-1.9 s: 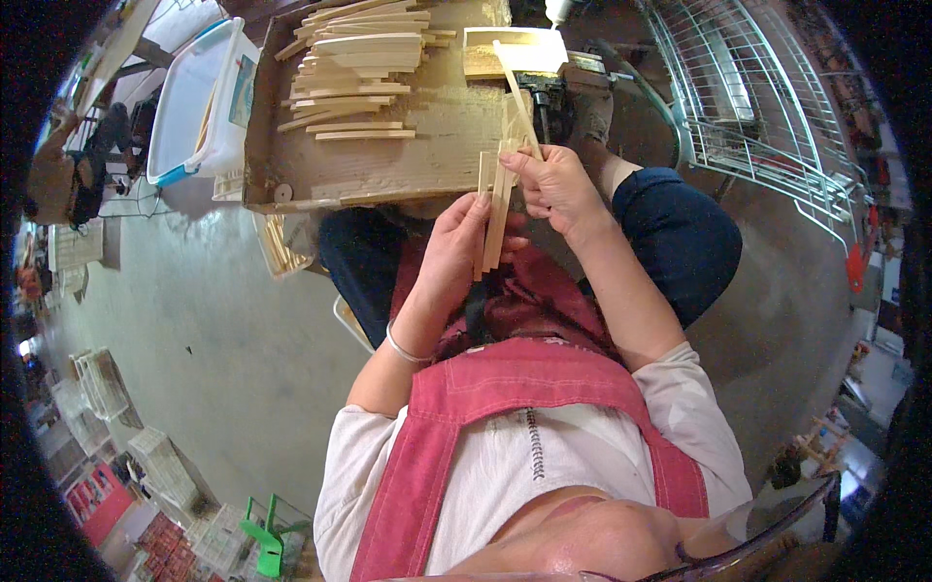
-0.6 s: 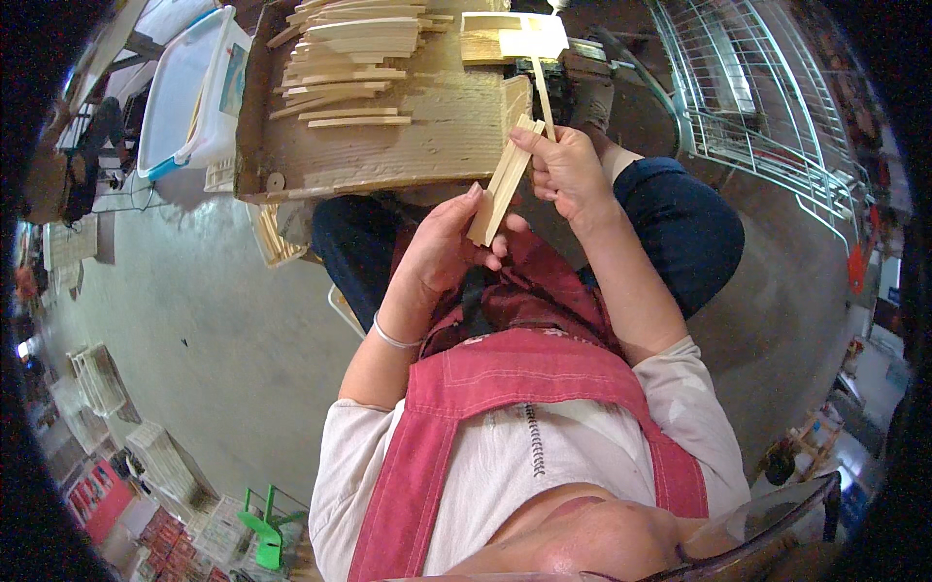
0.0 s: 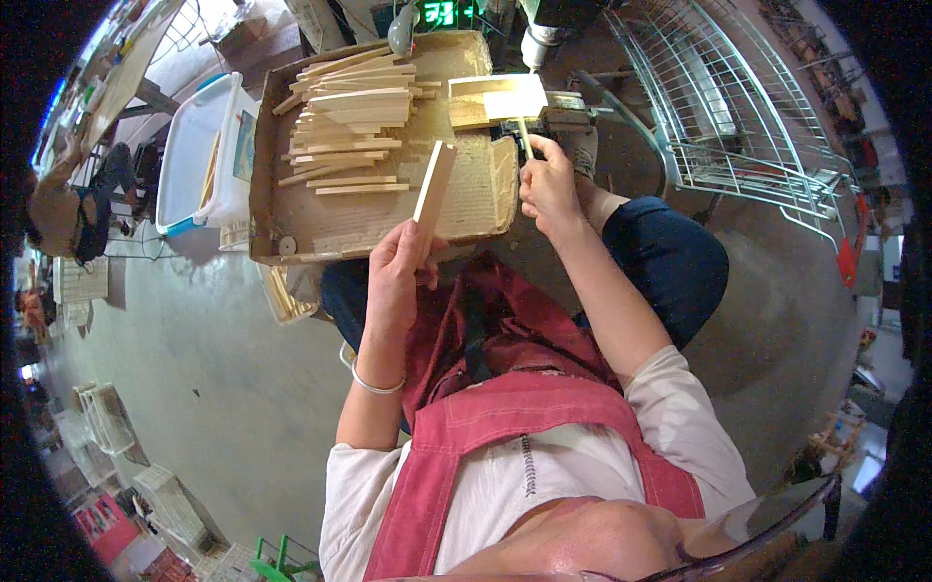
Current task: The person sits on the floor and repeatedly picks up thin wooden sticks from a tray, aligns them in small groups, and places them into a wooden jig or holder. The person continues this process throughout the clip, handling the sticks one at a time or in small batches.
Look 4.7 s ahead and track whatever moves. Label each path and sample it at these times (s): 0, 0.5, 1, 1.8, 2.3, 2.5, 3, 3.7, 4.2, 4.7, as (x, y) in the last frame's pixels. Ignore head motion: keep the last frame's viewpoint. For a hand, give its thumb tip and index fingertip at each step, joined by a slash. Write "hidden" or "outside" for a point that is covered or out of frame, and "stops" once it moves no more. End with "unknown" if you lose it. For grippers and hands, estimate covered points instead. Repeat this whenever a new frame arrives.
small bundle of wooden sticks: (431, 198) (425, 181) (489, 101) (503, 84) (484, 90) (470, 93) (475, 89) stops
long thin wooden stick: (526, 140) (506, 136) (540, 139) (529, 126) (536, 141) (539, 142) (540, 144) (561, 150) (736, 100) hidden
left hand: (410, 224)/(434, 236) (409, 199)/(430, 216) (473, 107)/(472, 120) (498, 96)/(489, 80) (470, 103)/(445, 81) (448, 117)/(423, 104) (462, 106)/(439, 85) (509, 95)/(508, 93) (517, 93)/(511, 95) (510, 96)/(510, 94)
right hand: (527, 166)/(522, 142) (516, 165)/(511, 141) (554, 166)/(544, 145) (549, 165)/(542, 147) (546, 163)/(538, 145) (545, 164)/(538, 145) (548, 163)/(540, 145) (573, 202)/(570, 179) (716, 141)/(710, 158) outside

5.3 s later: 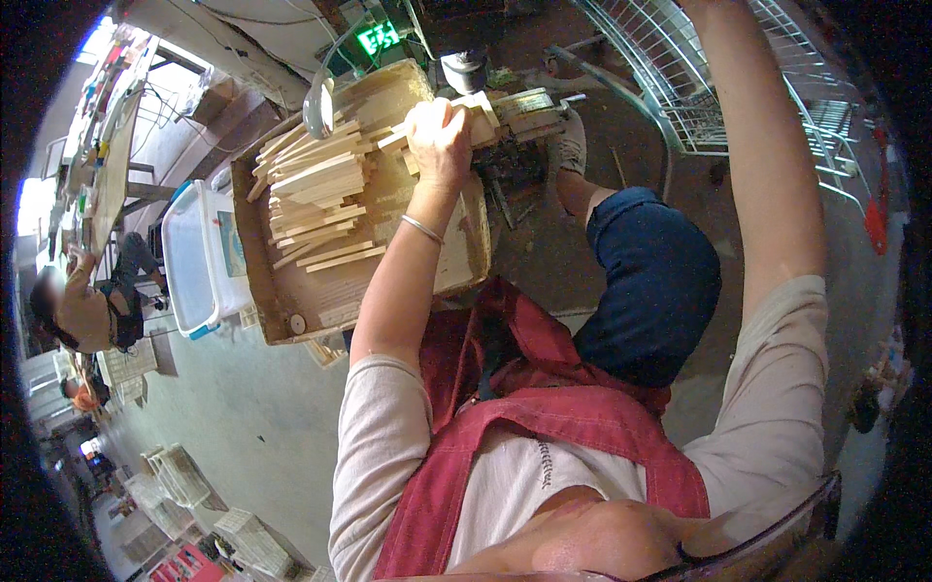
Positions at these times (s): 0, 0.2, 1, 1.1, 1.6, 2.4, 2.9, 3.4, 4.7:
long thin wooden stick: hidden hidden hidden hidden hidden (611, 42) (589, 28) hidden (505, 165)
black drill press lever: hidden hidden hidden hidden (667, 37) (589, 67) (564, 42) (651, 28) hidden
left hand: (464, 121)/(462, 120) (465, 116)/(460, 123) (465, 119)/(464, 119) (464, 120)/(463, 120) (465, 116)/(463, 119) (462, 118)/(461, 119) (461, 118)/(460, 121) (463, 116)/(459, 118) (385, 131)/(388, 141)

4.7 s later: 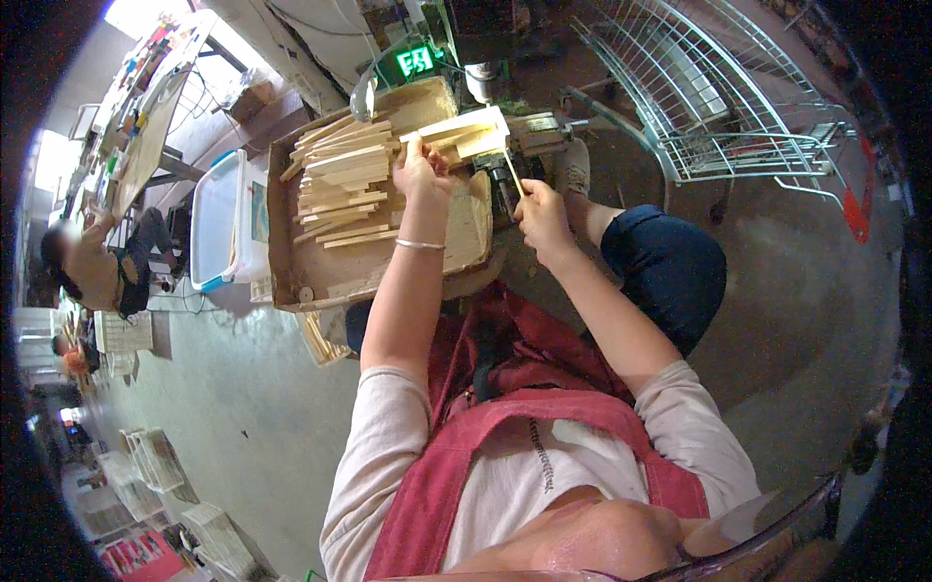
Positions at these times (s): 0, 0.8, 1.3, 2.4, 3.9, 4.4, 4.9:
small bundle of wooden sticks: (449, 135) (379, 193) (451, 189) (451, 139) (448, 134) (454, 133) (449, 126)
long thin wooden stick: (514, 173) (438, 166) (462, 147) (515, 168) stops
left hand: (414, 133)/(415, 142) (388, 200)/(361, 191) (442, 227)/(437, 211) (438, 144)/(438, 157) (426, 157)/(401, 146) (443, 152)/(421, 133) (476, 130)/(474, 128)
right hand: (523, 197)/(518, 179) (466, 204)/(453, 187) (450, 199)/(451, 205) (520, 186)/(511, 161) (516, 186)/(509, 161) (517, 184)/(510, 161) (522, 198)/(518, 172)

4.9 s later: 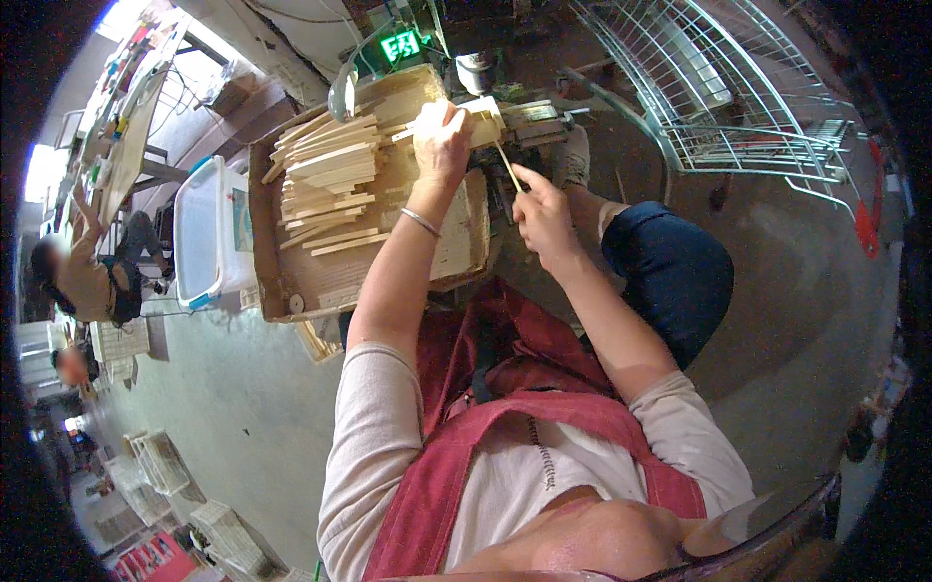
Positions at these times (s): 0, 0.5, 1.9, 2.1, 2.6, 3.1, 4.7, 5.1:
long thin wooden stick: (508, 167) (652, 83) hidden hidden hidden (673, 48) hidden (660, 29)
left hand: (466, 124)/(464, 122) (472, 119)/(468, 121) (473, 124)/(469, 124) (471, 123)/(469, 123) (471, 122)/(471, 118) (474, 119)/(471, 120) (464, 127)/(462, 125) (422, 141)/(406, 109)
right hand: (518, 198)/(512, 168) (656, 149)/(639, 129) outside outside outside (644, 58)/(633, 58) outside (618, 36)/(608, 42)

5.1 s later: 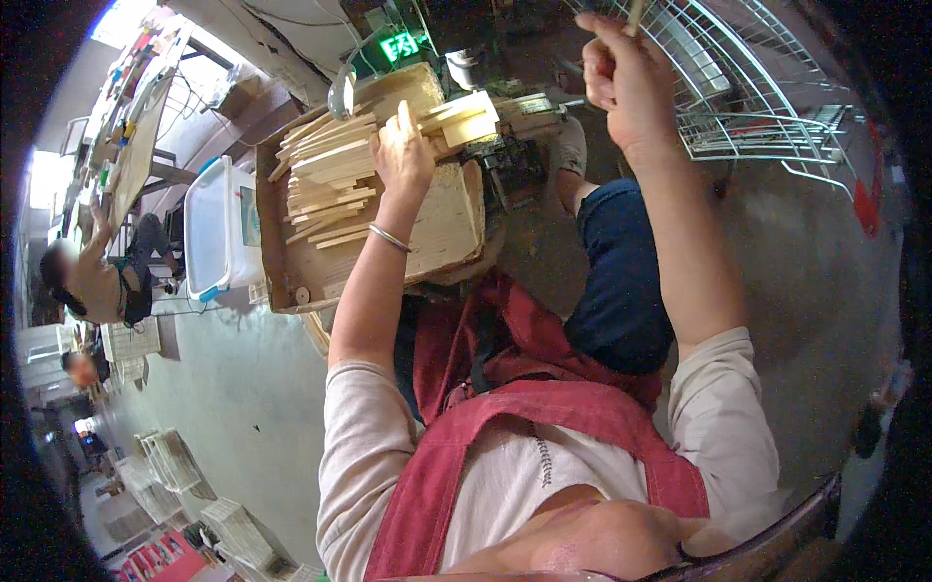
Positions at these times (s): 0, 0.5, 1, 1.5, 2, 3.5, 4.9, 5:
small bundle of wooden sticks: (440, 119) (435, 131) (356, 154) (183, 232) (227, 240) hidden hidden hidden
long thin wooden stick: (636, 15) (625, 22) (625, 8) (620, 6) (628, 3) outside (506, 151) (455, 169)
small bundle of wooden sticks: (341, 236) (341, 236) (341, 236) (341, 236) (341, 236) (353, 237) (344, 262) (352, 261)
left hand: (421, 136)/(405, 106) (417, 155)/(416, 153) (348, 194)/(344, 195) (188, 256)/(186, 263) (211, 235)/(188, 235) (348, 239)/(351, 219) (352, 281)/(346, 270) (368, 283)/(369, 275)
right hand: (596, 24)/(587, 31) (590, 29)/(569, 30) (578, 36)/(575, 46) (588, 26)/(567, 31) (596, 29)/(576, 33) (603, 30)/(584, 35) (504, 173)/(498, 155) (487, 180)/(480, 166)

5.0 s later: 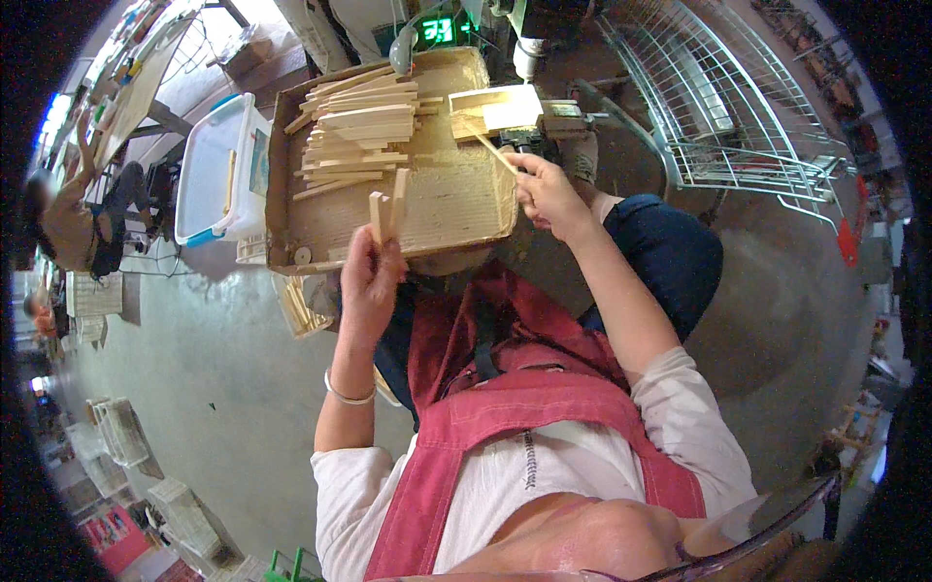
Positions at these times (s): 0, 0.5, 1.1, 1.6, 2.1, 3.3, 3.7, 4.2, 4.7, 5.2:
long thin wooden stick: (494, 150) (495, 153) (510, 175) (511, 184) (513, 183) (513, 189) (532, 179) (540, 175) stops
small bundle of wooden sticks: (387, 215) (495, 255) (510, 268) (511, 272) (516, 273) (521, 282) (527, 269) (522, 267) (526, 266) (531, 265)
left hand: (397, 243)/(399, 235) (489, 245)/(505, 240) (502, 249)/(520, 247) (507, 255)/(527, 254) (511, 255)/(531, 255) (503, 264)/(536, 270) (517, 265)/(538, 269) (510, 270)/(537, 263) (520, 272)/(536, 267) (529, 278)/(541, 276)
right hand: (525, 166)/(517, 153) (501, 197)/(508, 211) (521, 219)/(523, 233) (515, 227)/(524, 240) (517, 231)/(521, 238) (513, 237)/(520, 248) (525, 222)/(529, 234) (533, 212)/(539, 233) (535, 216)/(540, 234) (540, 220)/(543, 233)

